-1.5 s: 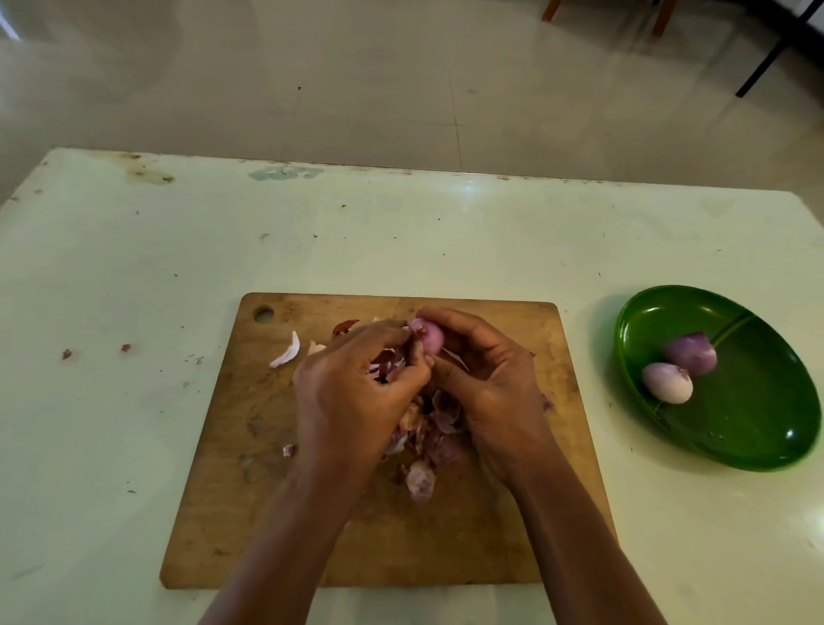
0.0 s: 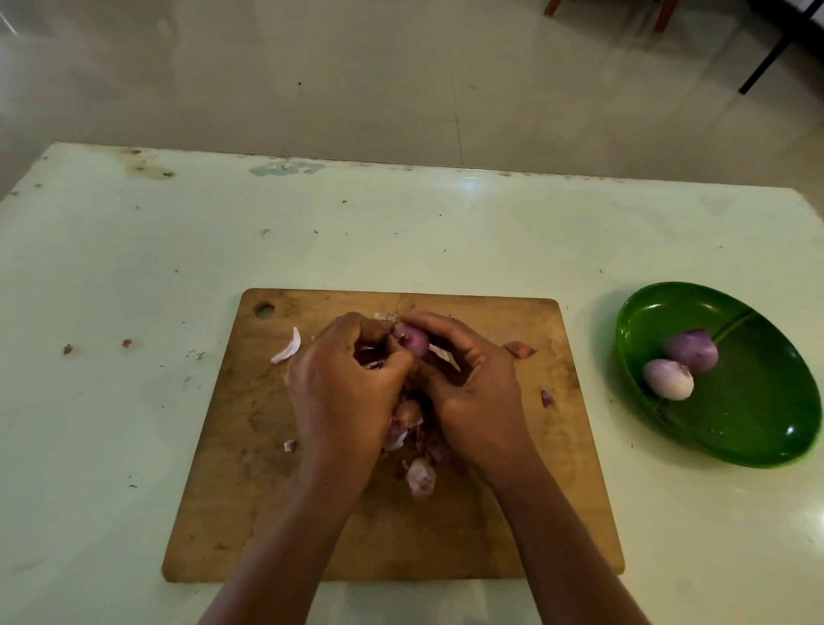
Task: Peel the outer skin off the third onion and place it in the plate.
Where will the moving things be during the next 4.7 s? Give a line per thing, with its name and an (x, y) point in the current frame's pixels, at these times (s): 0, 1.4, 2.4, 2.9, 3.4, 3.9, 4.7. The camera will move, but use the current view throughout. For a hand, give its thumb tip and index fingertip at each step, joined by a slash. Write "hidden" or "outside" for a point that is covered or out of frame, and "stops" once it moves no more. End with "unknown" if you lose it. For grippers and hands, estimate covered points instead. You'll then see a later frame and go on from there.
small purple onion: (411, 339) (468, 296) (428, 334) (427, 333) (434, 330) (412, 336) (462, 315)
left hand: (398, 339)/(389, 328) (400, 335)/(385, 335) (400, 314)/(409, 342) (403, 300)/(419, 334) (406, 313)/(449, 330) (377, 302)/(391, 328) (392, 312)/(402, 326)
right hand: (409, 361)/(399, 314) (480, 313)/(457, 289) (440, 341)/(415, 310) (440, 338)/(413, 313) (448, 336)/(422, 297) (402, 350)/(391, 315) (480, 312)/(453, 304)

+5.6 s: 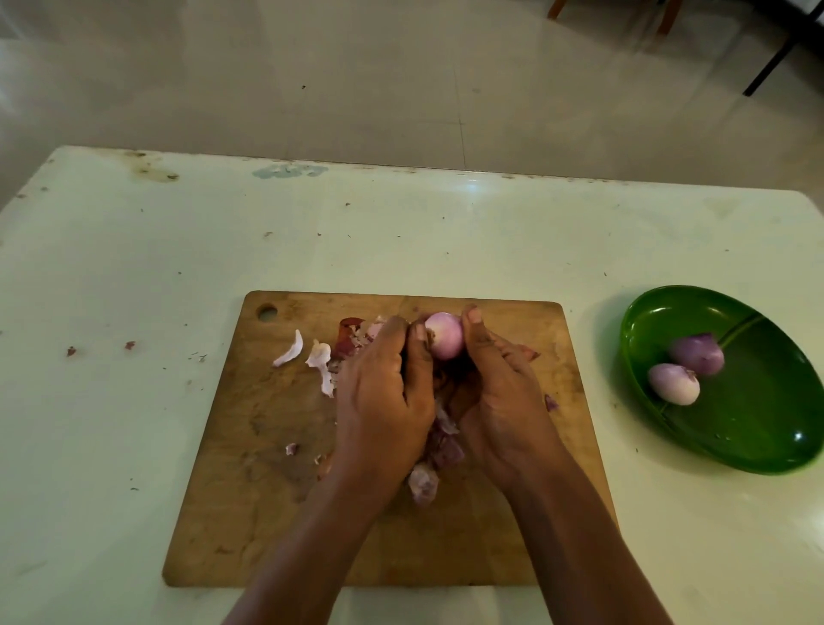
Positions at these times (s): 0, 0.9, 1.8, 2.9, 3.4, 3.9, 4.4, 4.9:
small purple onion: (443, 335) (441, 338) (435, 330) (445, 336) (447, 340) (462, 345) (468, 352) (457, 362)
left hand: (421, 328)/(426, 346) (413, 318)/(433, 348) (414, 306)/(424, 339) (424, 311)/(425, 332) (419, 317)/(439, 366) (452, 330)/(449, 332) (452, 336)/(460, 345) (428, 360)/(427, 329)
right hand: (468, 319)/(425, 323) (457, 327)/(425, 326) (450, 336)/(421, 311) (425, 349)/(422, 315) (461, 317)/(418, 325) (465, 319)/(426, 335) (454, 344)/(443, 347) (417, 377)/(431, 352)

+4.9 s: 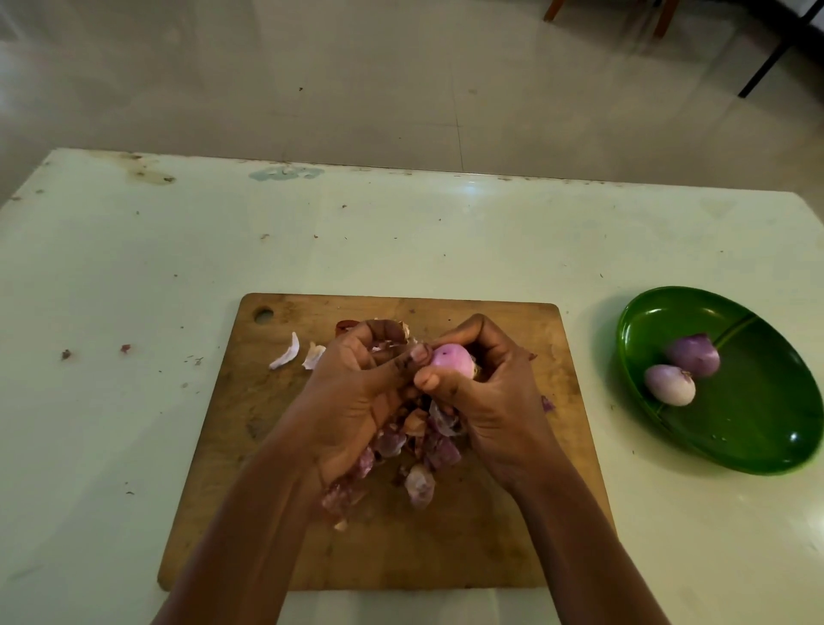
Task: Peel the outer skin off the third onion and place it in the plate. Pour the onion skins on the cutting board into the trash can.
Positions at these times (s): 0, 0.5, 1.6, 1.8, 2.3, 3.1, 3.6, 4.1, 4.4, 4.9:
small purple onion: (452, 363) (441, 359) (453, 350) (437, 352) (456, 349) (424, 359) (465, 342) (529, 352) (760, 374) (758, 404)
left hand: (422, 362)/(422, 331) (420, 352)/(407, 342) (448, 332)/(415, 300) (426, 329)/(417, 325) (415, 340)/(426, 342) (345, 308)/(342, 307) (371, 311)/(331, 276) (315, 339)/(277, 314) (259, 346)/(211, 308) (310, 376)/(284, 326)
right hand: (411, 379)/(425, 354) (376, 376)/(431, 356) (456, 308)/(424, 344) (438, 322)/(422, 341) (423, 324)/(426, 346) (442, 300)/(399, 343) (444, 336)/(461, 316) (506, 328)/(503, 322) (741, 371)/(779, 334) (662, 377)/(718, 353)

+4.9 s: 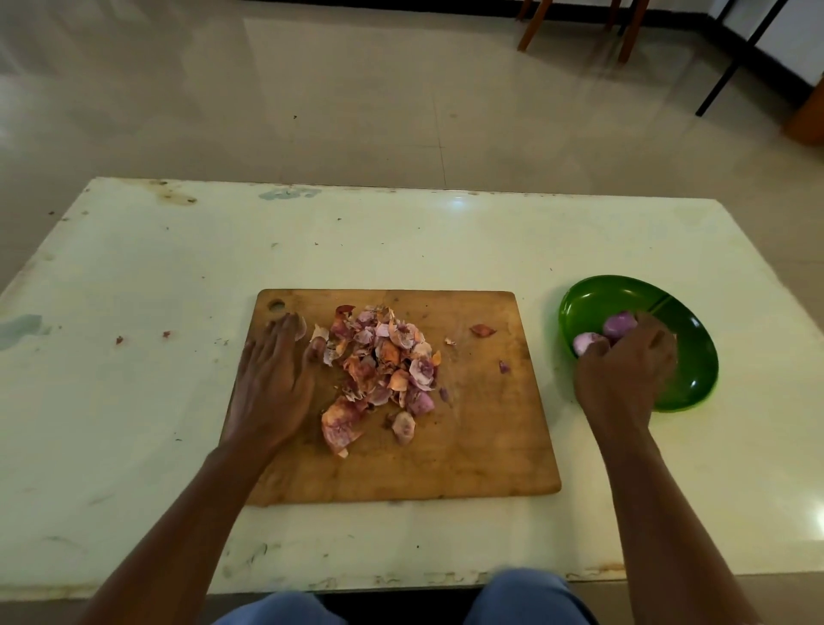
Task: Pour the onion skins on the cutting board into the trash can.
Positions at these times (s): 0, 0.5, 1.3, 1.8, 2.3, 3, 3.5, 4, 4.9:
small purple onion: (657, 355) (657, 377) stops
left hand: (316, 345)/(293, 312) (355, 337)/(338, 298) (271, 380)/(242, 371) (274, 383)/(244, 376) (259, 359)/(228, 379) unknown
right hand: (591, 341)/(633, 321) (416, 335)/(436, 312) (520, 381)/(540, 364) (510, 378)/(536, 367) (527, 356)/(532, 361) outside unknown

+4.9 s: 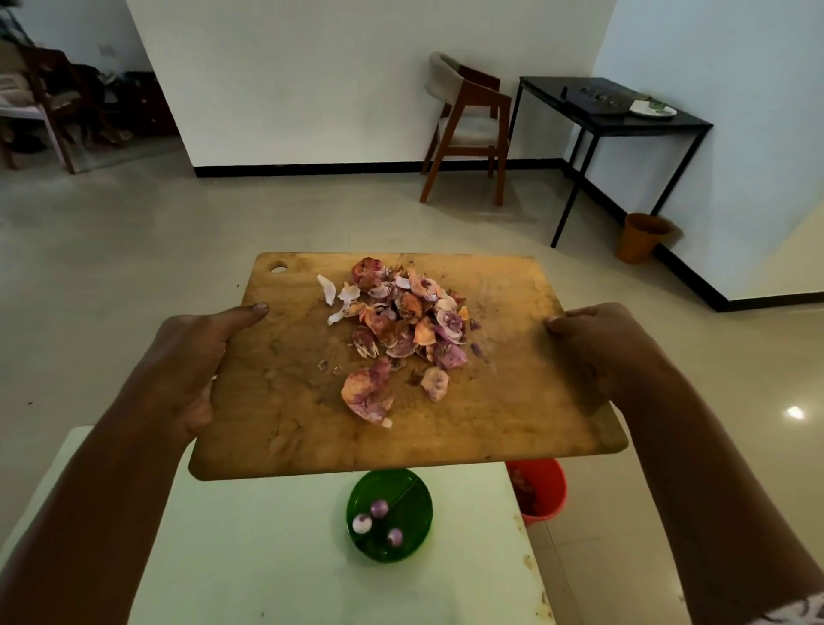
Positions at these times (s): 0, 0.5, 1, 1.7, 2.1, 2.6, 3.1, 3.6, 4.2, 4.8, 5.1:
wooden cutting board: (403, 356) (480, 345) (625, 302) (672, 316) (685, 304) (664, 336) (612, 409) (588, 449) (578, 464) (586, 468) (586, 468)
pile of onion skins: (399, 326) (481, 317) (635, 276) (689, 290) (701, 282) (672, 319) (608, 398) (583, 441) (579, 446) (582, 451) (578, 454)
left hand: (270, 298)/(270, 316) (371, 284)/(367, 304) (539, 265)/(534, 281) (599, 269)/(589, 286) (623, 267)/(590, 284) (597, 318)/(581, 323) (546, 406)/(538, 410) (529, 443)/(523, 446) (598, 454)/(572, 433) (548, 466)/(536, 460) (511, 467)/(511, 473)
right hand: (544, 317)/(545, 322) (605, 318)/(603, 324) (721, 259)/(710, 263) (760, 288)/(746, 293) (758, 270)/(748, 279) (722, 294)/(713, 307) (659, 374)/(652, 393) (631, 420)/(626, 438) (624, 425)/(622, 443) stops

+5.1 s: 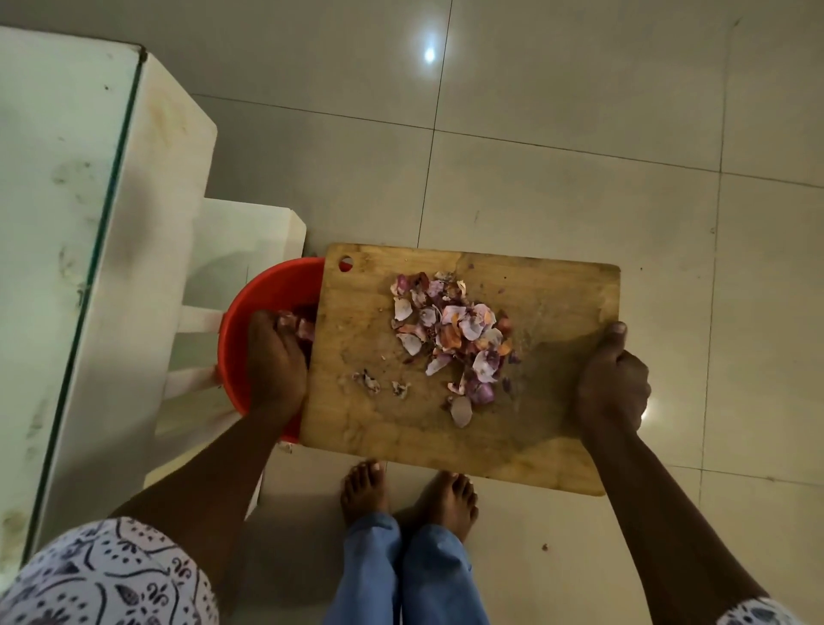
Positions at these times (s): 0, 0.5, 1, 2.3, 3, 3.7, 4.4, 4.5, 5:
wooden cutting board: (465, 365) (461, 365) (455, 364) (456, 360) (457, 360) (452, 363) (447, 368) (447, 369) (455, 363)
pile of onion skins: (451, 338) (450, 337) (452, 345) (455, 331) (302, 299) (289, 331) stops
left hand: (284, 315)/(287, 325) (434, 334)/(402, 281) (420, 334)/(414, 301) (493, 362)/(492, 321) (343, 331)/(330, 295) (545, 358)/(545, 304) (423, 304)/(393, 261) (398, 304)/(360, 265) (423, 329)/(389, 276)
right hand: (624, 324)/(594, 350) (625, 324)/(595, 349) (616, 327)/(588, 350) (620, 320)/(589, 342) (618, 319)/(591, 339) (616, 323)/(586, 344) (613, 336)/(585, 352) (615, 339)/(586, 352) (624, 322)/(595, 341)

